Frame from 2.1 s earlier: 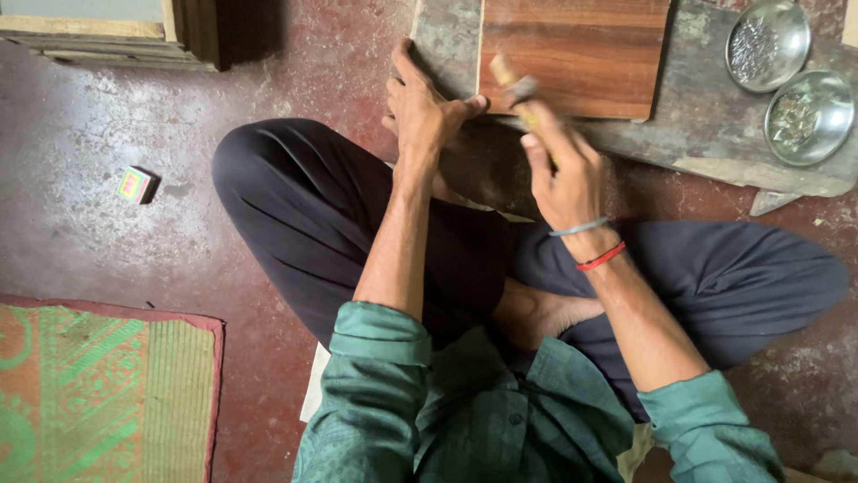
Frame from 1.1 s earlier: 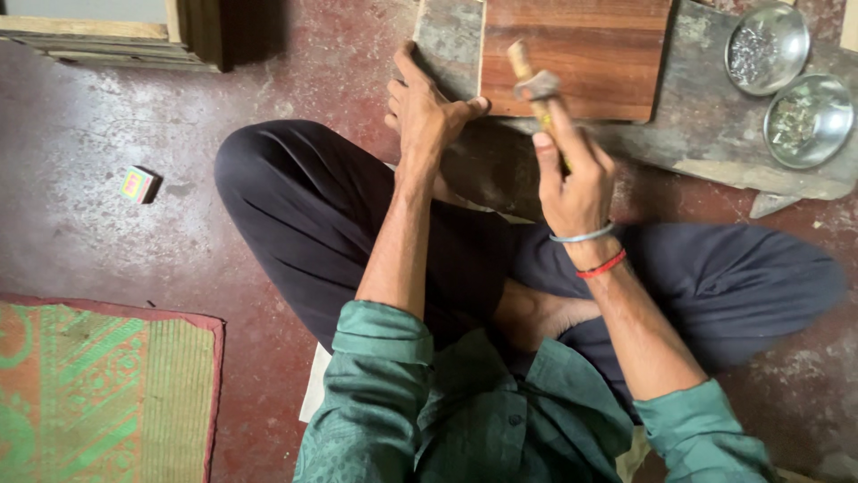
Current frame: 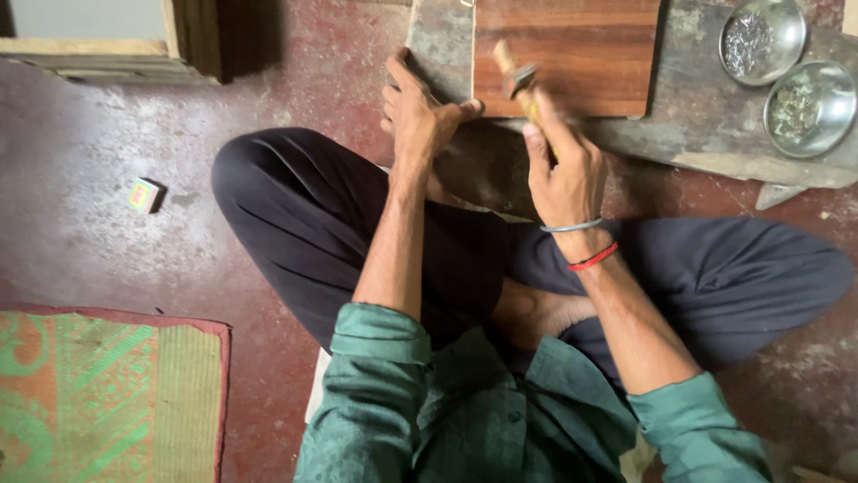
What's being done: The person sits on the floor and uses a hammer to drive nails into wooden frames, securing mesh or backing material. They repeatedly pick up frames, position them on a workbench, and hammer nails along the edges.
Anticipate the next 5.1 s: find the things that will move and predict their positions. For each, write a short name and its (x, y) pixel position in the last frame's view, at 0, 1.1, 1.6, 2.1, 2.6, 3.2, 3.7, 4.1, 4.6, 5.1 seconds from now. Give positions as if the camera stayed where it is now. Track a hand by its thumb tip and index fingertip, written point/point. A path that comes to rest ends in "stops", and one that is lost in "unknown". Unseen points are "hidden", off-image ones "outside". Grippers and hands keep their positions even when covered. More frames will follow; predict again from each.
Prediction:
small wooden-handled hammer: (530, 107) (708, 116) (708, 116) (708, 116) (708, 116) (708, 116) (708, 116) (702, 118) (704, 113) (611, 131)
small metal nail: hidden hidden hidden hidden (569, 98) (566, 105) (570, 112) (578, 110) (574, 114) (572, 118)
left hand: (480, 107)/(398, 51) (545, 130)/(567, 82) (535, 126)/(562, 83) (546, 130)/(561, 87) (561, 111)/(563, 96) (567, 114)/(558, 103) (571, 115)/(558, 113) (574, 115)/(559, 117) (570, 119)/(558, 117) (567, 126)/(556, 116)
right hand: (528, 126)/(535, 88) (769, 107)/(763, 99) (761, 35)/(768, 35) (750, 49)/(746, 51) (575, 97)/(576, 91) (568, 104)/(571, 99) (641, 99)/(650, 84) (663, 135)/(708, 97) (699, 128)/(718, 94) (614, 144)/(619, 113)

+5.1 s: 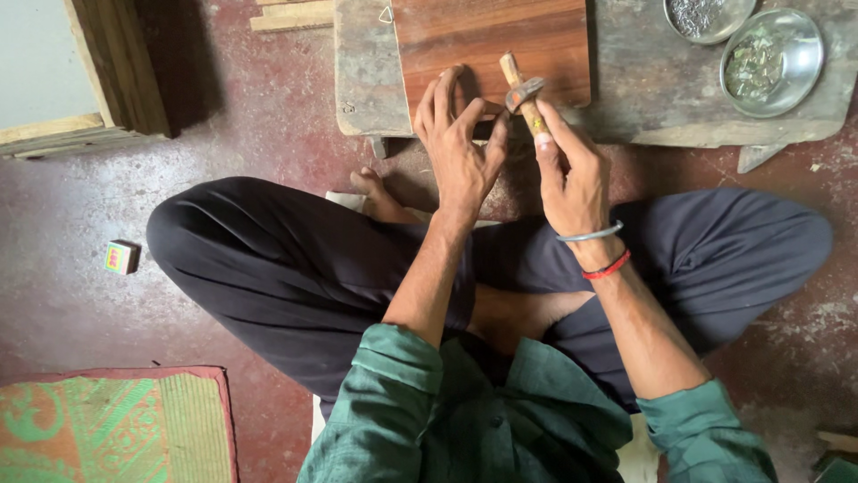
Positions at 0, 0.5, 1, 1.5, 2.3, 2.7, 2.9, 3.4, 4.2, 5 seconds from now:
small wooden-handled hammer: (538, 125) (536, 117) (534, 118) (560, 115) (535, 119) (529, 110) (556, 134) (537, 133) (581, 152) (504, 195)
left hand: (503, 122)/(490, 114) (503, 119)/(490, 115) (503, 120)/(489, 116) (503, 120)/(493, 114) (446, 120)/(444, 83) stops
right hand: (544, 137)/(545, 103) (543, 133)/(542, 94) (542, 132)/(540, 94) (563, 134)/(568, 94) (532, 130)/(539, 92) (530, 128)/(533, 87) (546, 143)/(550, 107) (532, 144)/(535, 105) (553, 144)/(558, 115) (512, 195)/(514, 166)

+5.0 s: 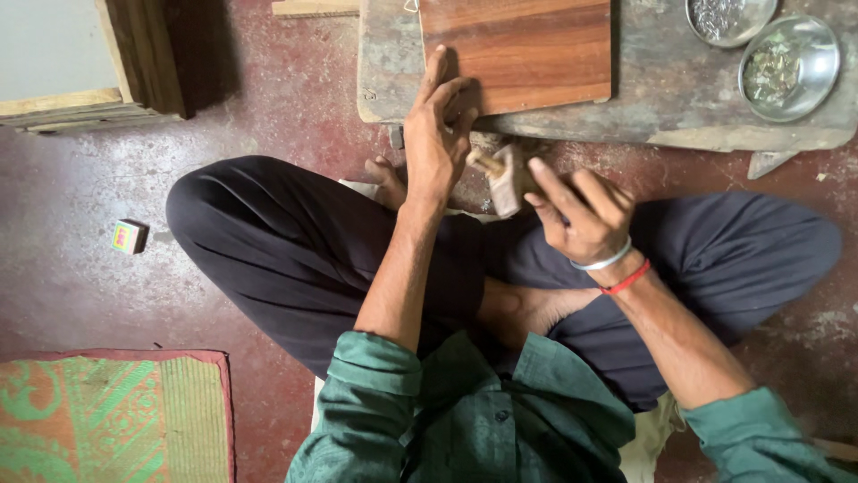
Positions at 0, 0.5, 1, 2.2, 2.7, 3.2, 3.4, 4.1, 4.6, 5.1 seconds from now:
small wooden-handled hammer: (526, 186) (558, 137) (549, 117) (562, 107) (582, 106) (551, 112) (574, 110) (556, 116) (689, 94) (673, 92)
left hand: (467, 112)/(467, 78) (464, 113)/(468, 75) (462, 113)/(467, 76) (467, 110)/(470, 76) (465, 114)/(471, 80) (466, 111)/(471, 78) (465, 114)/(470, 80) (464, 114)/(470, 81) (473, 119)/(481, 82) (523, 129)/(535, 63)
right hand: (533, 188)/(538, 158) (554, 139)/(557, 111) (553, 135)/(554, 106) (563, 118)/(567, 86) (568, 120)/(577, 83) (555, 127)/(558, 93) (563, 121)/(570, 91) (553, 127)/(559, 93) (684, 108)/(709, 73) (674, 122)/(709, 75)

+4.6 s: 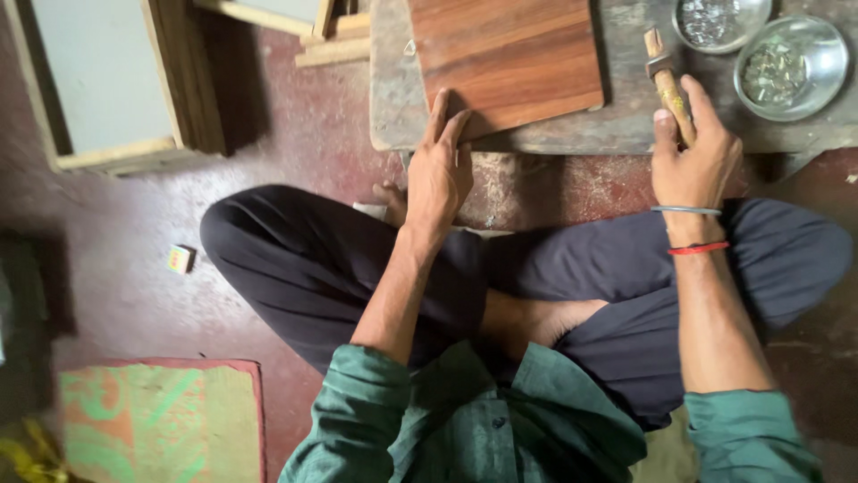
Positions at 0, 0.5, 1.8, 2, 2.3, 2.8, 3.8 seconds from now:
small wooden-handled hammer: (676, 105) (662, 104) (646, 109) stops
reddish-brown wood-grain panel: (507, 56) (507, 56) (477, 80) (462, 65) (453, 67) (455, 68) (456, 53)
short pale wooden strip: hidden hidden outside outside outside outside (561, 101)
left hand: (461, 145)/(465, 112) (512, 150)/(515, 90) (416, 53)/outside (403, 40)/outside (377, 44)/outside (365, 31)/(350, 16) (474, 142)/(522, 93)
right hand: (663, 118)/(683, 83) (660, 132)/(686, 85) (422, 184)/(421, 182) (399, 192)/(391, 185) outside outside (566, 165)/(566, 148)

